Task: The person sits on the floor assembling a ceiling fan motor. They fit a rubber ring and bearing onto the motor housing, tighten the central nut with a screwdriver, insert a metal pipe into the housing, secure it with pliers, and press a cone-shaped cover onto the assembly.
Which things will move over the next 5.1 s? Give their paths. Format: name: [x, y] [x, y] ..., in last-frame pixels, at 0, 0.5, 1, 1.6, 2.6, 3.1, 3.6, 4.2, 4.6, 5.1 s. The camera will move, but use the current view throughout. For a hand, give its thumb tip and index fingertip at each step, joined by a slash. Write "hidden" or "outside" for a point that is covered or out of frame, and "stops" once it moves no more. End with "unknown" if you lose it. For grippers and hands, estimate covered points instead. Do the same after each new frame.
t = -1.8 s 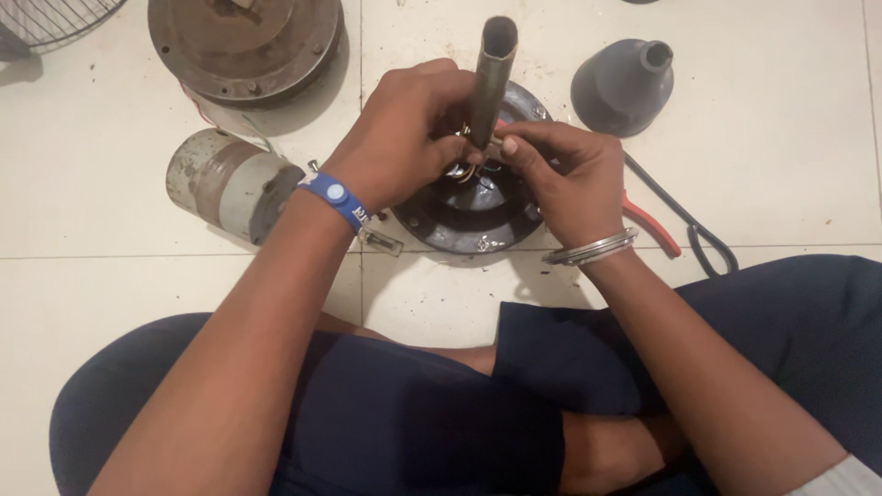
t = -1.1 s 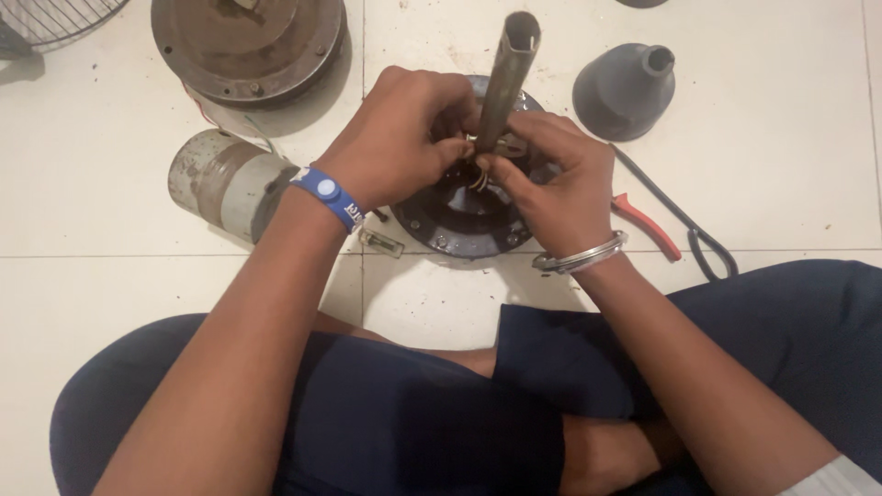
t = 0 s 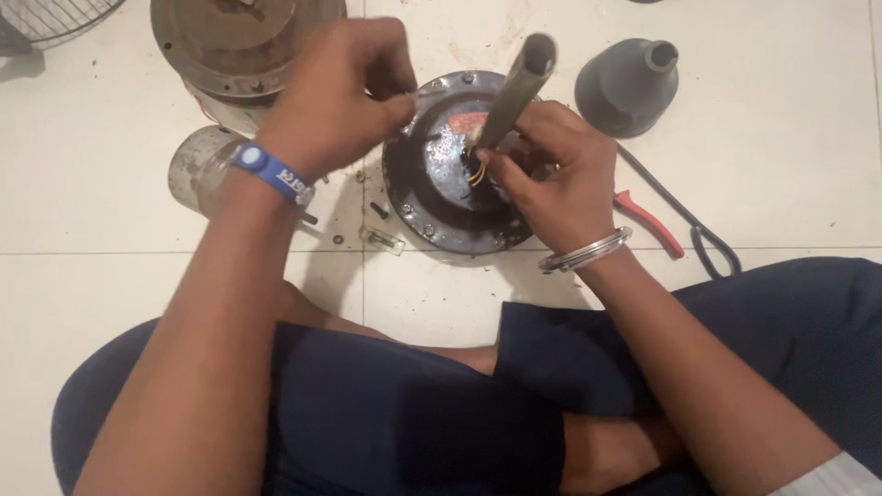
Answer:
metal pipe: [515, 91] [513, 96] [505, 101] [499, 107] [534, 96] [538, 92] [535, 97] stops
short dark bolt: [379, 209] [379, 209] hidden hidden [476, 135] [483, 132] stops
left hand: [413, 105]/[399, 92] [343, 172]/[351, 156] [361, 204]/[371, 187] [366, 209]/[370, 196] [471, 133]/[466, 119] [476, 132]/[482, 113] [485, 129]/[485, 113] [477, 130]/[481, 105] [486, 128]/[485, 114] [484, 133]/[483, 109]

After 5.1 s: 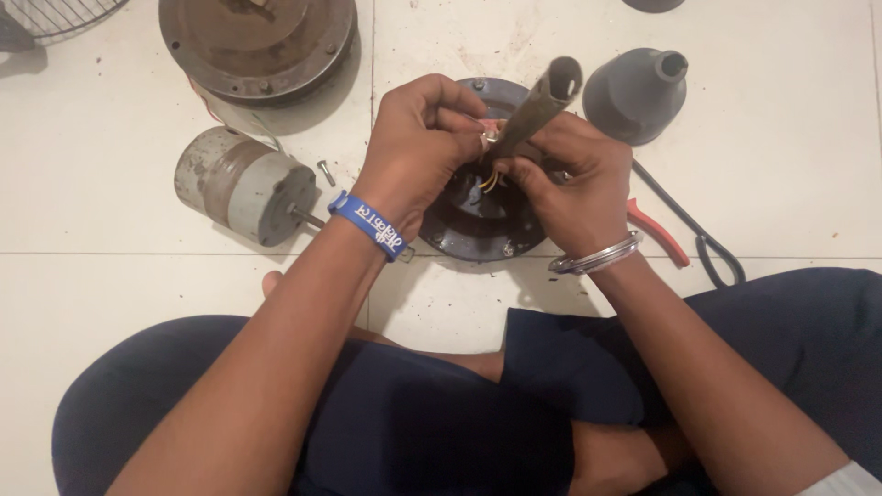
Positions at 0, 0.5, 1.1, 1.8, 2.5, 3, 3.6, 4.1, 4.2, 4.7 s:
metal pipe: [536, 109] [539, 111] [528, 77] [537, 99] [531, 90] [534, 89] [514, 73] [510, 68] [509, 66] [523, 67]
left hand: [486, 138]/[485, 113] [485, 138]/[489, 111] [519, 143]/[508, 118] [493, 153]/[499, 123] [510, 157]/[470, 156] [513, 151]/[495, 135] [501, 147]/[478, 136] [507, 145]/[477, 142] [507, 144]/[472, 143] [515, 149]/[474, 147]
right hand: [504, 164]/[503, 140] [500, 164]/[497, 137] [509, 158]/[509, 125] [515, 158]/[505, 135] [514, 156]/[506, 131] [523, 153]/[512, 130] [509, 155]/[504, 131] [553, 135]/[545, 108] [579, 132]/[561, 118] [354, 236]/[344, 209]

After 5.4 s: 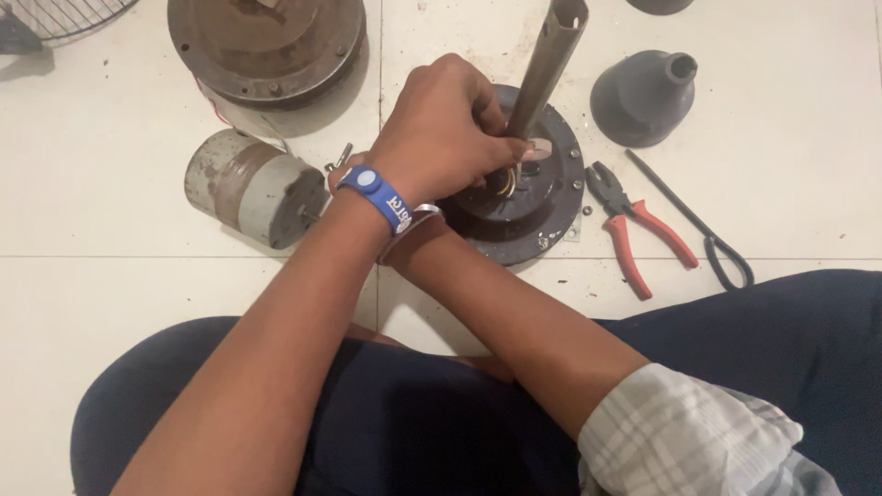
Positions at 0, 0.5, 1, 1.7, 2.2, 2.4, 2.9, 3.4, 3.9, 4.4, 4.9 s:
metal pipe: [546, 66] [532, 67] [518, 78] [507, 83] stops
left hand: [528, 150]/[492, 148] [518, 150]/[484, 148] [507, 155]/[488, 148] stops
right hand: [326, 204]/[330, 178] [480, 273]/[463, 250] [531, 162]/[533, 141] [517, 158]/[521, 134] [514, 160]/[518, 137] [514, 158]/[521, 136] [512, 160]/[516, 134] [521, 160]/[519, 135] [519, 163]/[522, 138] [513, 161]/[519, 136] [512, 157]/[515, 132]

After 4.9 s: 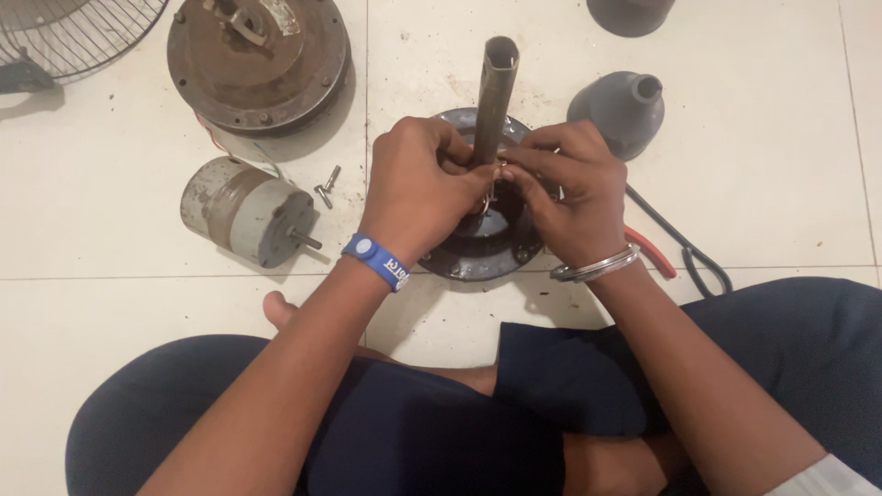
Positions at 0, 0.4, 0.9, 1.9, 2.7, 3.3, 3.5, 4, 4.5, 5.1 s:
right hand: [504, 173]/[506, 149] [504, 179]/[508, 156] [512, 173]/[510, 141] [506, 180]/[505, 146] [507, 182]/[501, 144] [516, 158]/[508, 136] [516, 167]/[505, 141] [514, 163]/[504, 138] [512, 160]/[505, 137] [500, 174]/[501, 138]

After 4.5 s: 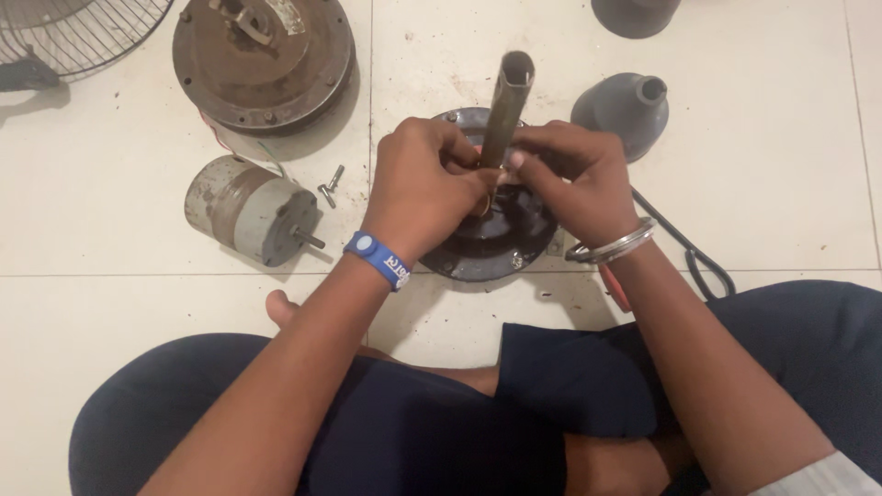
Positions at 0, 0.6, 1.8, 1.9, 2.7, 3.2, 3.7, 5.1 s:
red-handled pliers: [613, 284] [613, 284] [613, 284] [613, 284] [613, 284] [613, 284] [601, 230] [551, 235]
left hand: [498, 174]/[477, 168] [497, 174]/[478, 167] [497, 175]/[478, 169] [495, 175]/[479, 167] [488, 174]/[470, 170] [484, 174]/[470, 165] [484, 178]/[473, 161] [472, 175]/[481, 164]
right hand: [515, 161]/[508, 138] [503, 175]/[504, 138] [506, 177]/[507, 149] [510, 177]/[506, 150] [522, 176]/[511, 151] [515, 176]/[505, 151] [590, 263]/[628, 207] [589, 306]/[548, 295]

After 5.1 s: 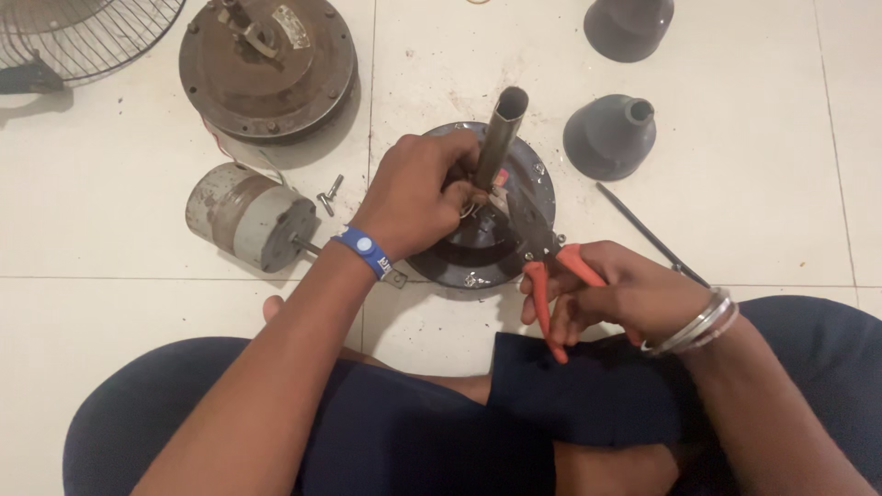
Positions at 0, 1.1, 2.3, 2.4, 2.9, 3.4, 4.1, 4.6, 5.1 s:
metal pipe: [499, 138] [511, 130] [526, 126] [528, 129] [508, 138] [522, 135] [530, 130] [530, 131] [535, 119]
left hand: [466, 188]/[476, 177] [478, 189]/[490, 166] [480, 185]/[497, 167] [479, 185]/[500, 166] [466, 183]/[495, 169] [471, 183]/[507, 169] [478, 182]/[501, 172] [478, 182]/[494, 169] [484, 184]/[493, 169]
right hand: [579, 318]/[539, 308] [562, 294]/[533, 280] [583, 293]/[521, 271] [588, 290]/[525, 271] [572, 296]/[504, 269] [570, 311]/[527, 273] [576, 291]/[536, 270] [568, 290]/[527, 255] [562, 301]/[530, 263]

